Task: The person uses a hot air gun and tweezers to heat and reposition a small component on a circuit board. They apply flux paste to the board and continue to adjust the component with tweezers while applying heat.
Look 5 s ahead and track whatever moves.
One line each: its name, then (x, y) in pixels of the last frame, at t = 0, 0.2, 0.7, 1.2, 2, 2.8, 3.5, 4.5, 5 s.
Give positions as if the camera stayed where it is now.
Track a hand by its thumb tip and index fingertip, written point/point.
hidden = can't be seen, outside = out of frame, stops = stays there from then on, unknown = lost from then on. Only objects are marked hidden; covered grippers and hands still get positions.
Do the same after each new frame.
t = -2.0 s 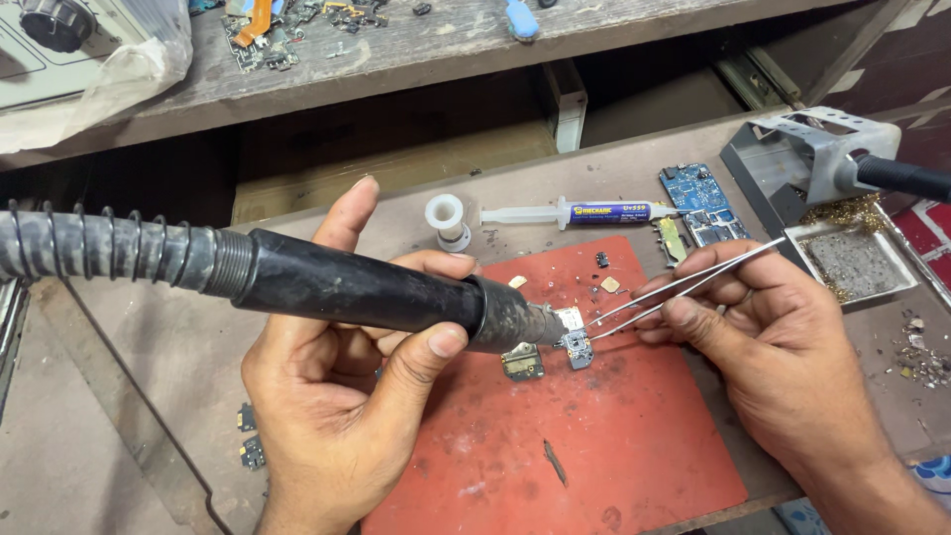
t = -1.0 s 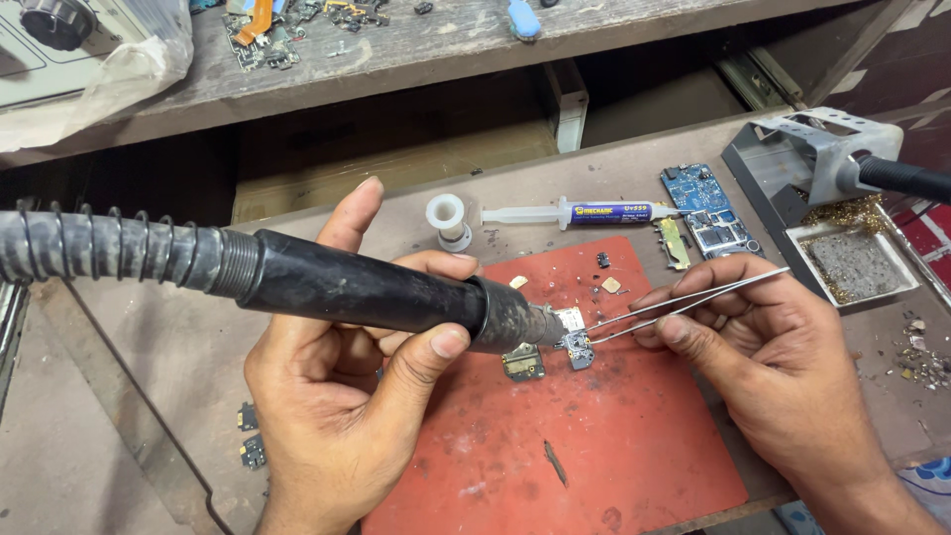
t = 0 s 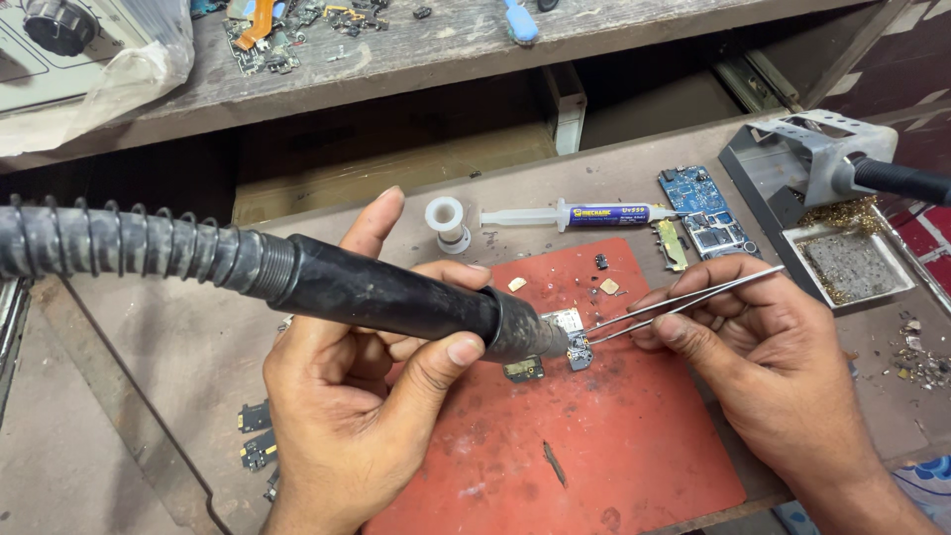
black hot air gun: (398, 300) (397, 299) (399, 301) (394, 302) (384, 298) (379, 298) (380, 296) (359, 291) (360, 292)
metal tweezers: (688, 299) (687, 299) (687, 299) (688, 300) (748, 279) (759, 293) (729, 291) (767, 285) (761, 283)
left hand: (468, 341)/(387, 209) (469, 336)/(385, 208) (470, 340)/(389, 209) (466, 338)/(385, 208) (460, 333)/(370, 200) (458, 331)/(369, 203) (456, 331)/(366, 202) (441, 319)/(339, 198) (439, 321)/(338, 201)
right hand: (669, 323)/(675, 291) (667, 322)/(675, 290) (669, 323)/(677, 291) (674, 322)/(678, 291) (735, 296)/(745, 265) (744, 308)/(754, 277) (713, 306)/(725, 276) (747, 295)/(750, 273) (740, 295)/(742, 269)

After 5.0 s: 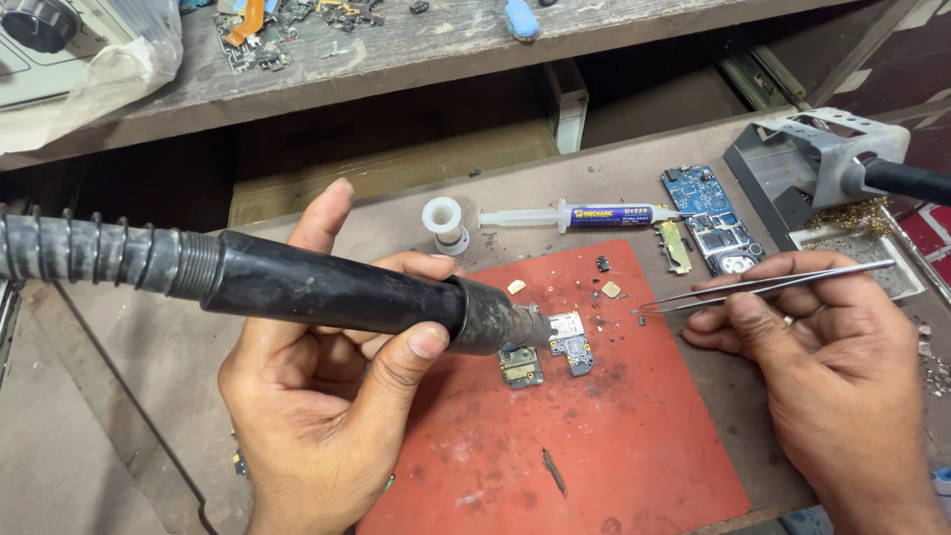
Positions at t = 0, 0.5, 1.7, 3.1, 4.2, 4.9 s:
black hot air gun: (354, 294) (356, 293) (357, 293) (361, 296) (374, 298) (365, 294)
metal tweezers: (765, 287) (762, 286) (769, 291) (700, 314) stops
left hand: (434, 324)/(332, 201) (437, 321)/(334, 196) (436, 326)/(338, 200) (435, 327)/(341, 200) (447, 333)/(358, 206) (440, 324)/(352, 203)
right hand: (744, 299)/(746, 272) (738, 297)/(742, 272) (741, 304)/(748, 279) (674, 337)/(684, 307) stops

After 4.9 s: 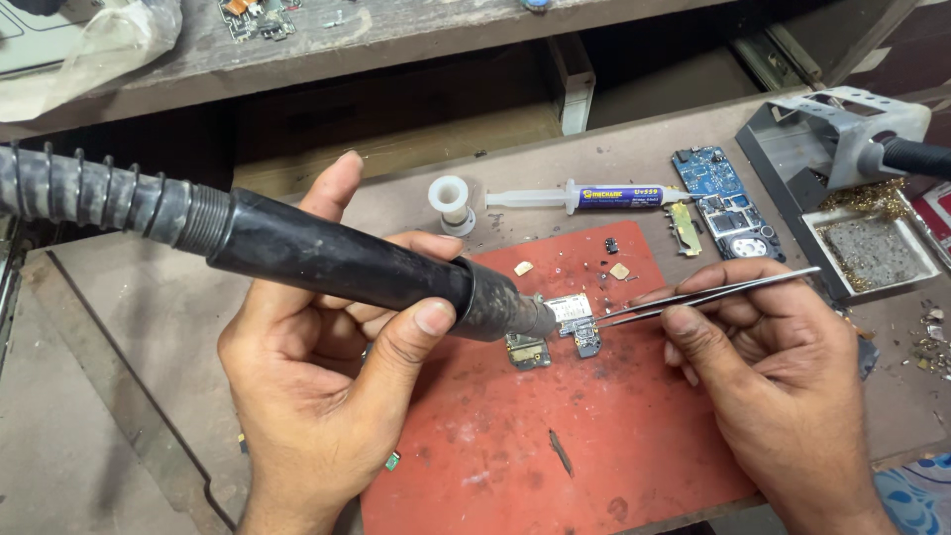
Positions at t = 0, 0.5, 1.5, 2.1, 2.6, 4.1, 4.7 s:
metal tweezers: (707, 296) (701, 294) (695, 294) (693, 294) (696, 299) (691, 303) (679, 303)
right hand: (678, 315)/(686, 288) (672, 317)/(682, 287) (666, 317)/(677, 286) (665, 318)/(675, 283) (663, 318)/(673, 287) (662, 322)/(670, 292) (653, 320)/(662, 295)

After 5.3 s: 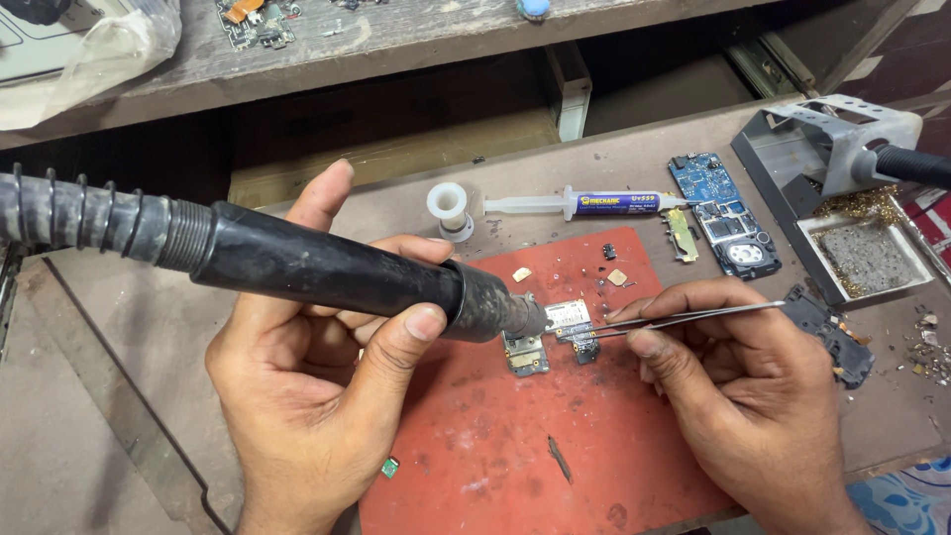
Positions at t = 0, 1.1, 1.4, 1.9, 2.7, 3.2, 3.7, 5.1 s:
metal tweezers: (672, 320) (681, 314) stops
left hand: (430, 301)/(336, 177) (429, 305)/(335, 180) (429, 306)/(336, 183) (428, 305)/(335, 180) (430, 304)/(337, 180) (442, 317)/(353, 186) (427, 308)/(328, 182) (443, 310)/(346, 179)
right hand: (647, 336)/(651, 309) (652, 332)/(662, 304) (656, 331)/(667, 305) (654, 329)/(664, 304) (658, 325)/(669, 299) stops

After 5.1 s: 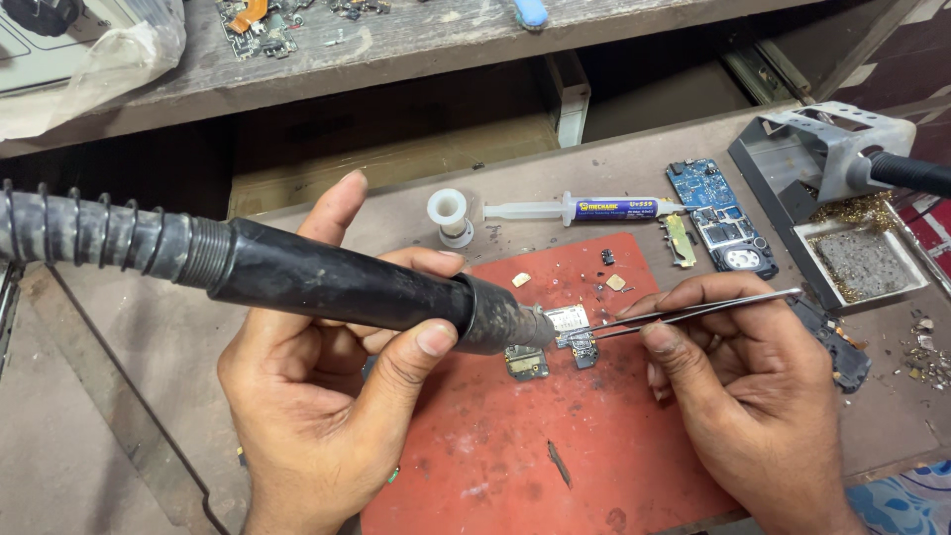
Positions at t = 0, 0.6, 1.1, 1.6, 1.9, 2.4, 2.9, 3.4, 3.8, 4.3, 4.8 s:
black hot air gun: (361, 290) (358, 292) (377, 296) (363, 291) (369, 294) (356, 295) (343, 297) (316, 309) (371, 308) (377, 284) (397, 275)
metal tweezers: (684, 314) (683, 313) (685, 312) (686, 312) (686, 311) (709, 310) (757, 308) (710, 305) (762, 292) stops
blue-handled soldering iron: (914, 175) (914, 175) (914, 175) (914, 175) (914, 175) (914, 175) (914, 175) (914, 175) outside outside outside
left hand: (446, 316)/(351, 187) (442, 320)/(346, 194) (456, 334)/(367, 200) (445, 325)/(348, 194) (449, 331)/(357, 201) (449, 321)/(351, 193) (440, 315)/(327, 183) (419, 307)/(307, 181) (397, 315)/(360, 259) (349, 289)/(336, 253) (365, 283)/(350, 239)

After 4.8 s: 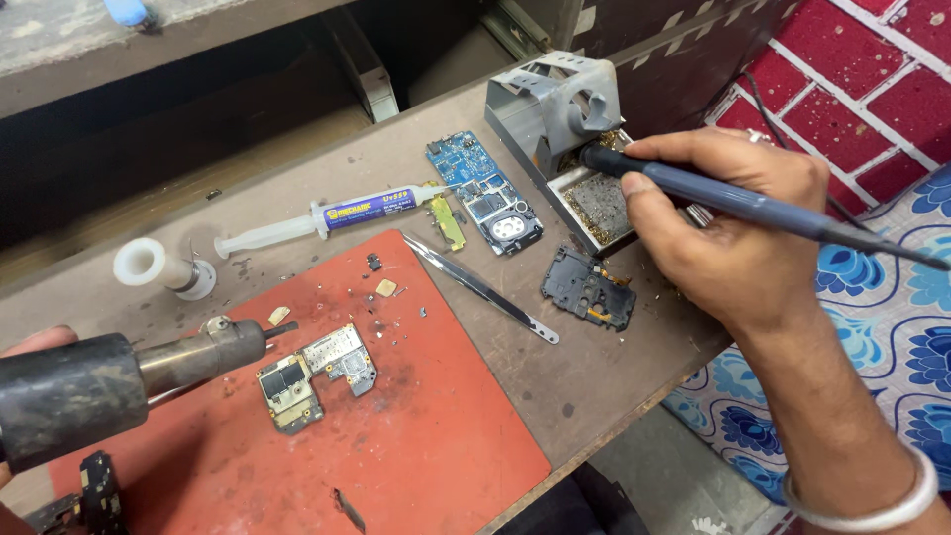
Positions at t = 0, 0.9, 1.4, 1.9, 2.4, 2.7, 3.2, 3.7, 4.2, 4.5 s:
black hot air gun: (89, 389) (105, 397) (105, 402) (108, 401) (98, 402) (90, 408) outside outside outside outside
blue-handled soldering iron: (728, 201) (749, 180) (749, 188) (741, 199) (755, 192) (787, 222) (733, 233) (591, 250) (499, 231) (382, 198)
left hand: outside/(14, 363) outside/(35, 358) (14, 425)/(32, 369) (21, 441)/(40, 355) (12, 442)/(38, 362) (15, 424)/(20, 359) (16, 449)/outside (10, 426)/outside outside outside
right hand: (638, 172)/(640, 143) (659, 176)/(652, 153) (662, 181)/(652, 155) (656, 191)/(649, 167) (686, 187)/(674, 171) (829, 210)/(760, 212) (776, 213)/(697, 212) (528, 228)/(521, 210) (436, 241)/(426, 218) (317, 232)/(316, 219)

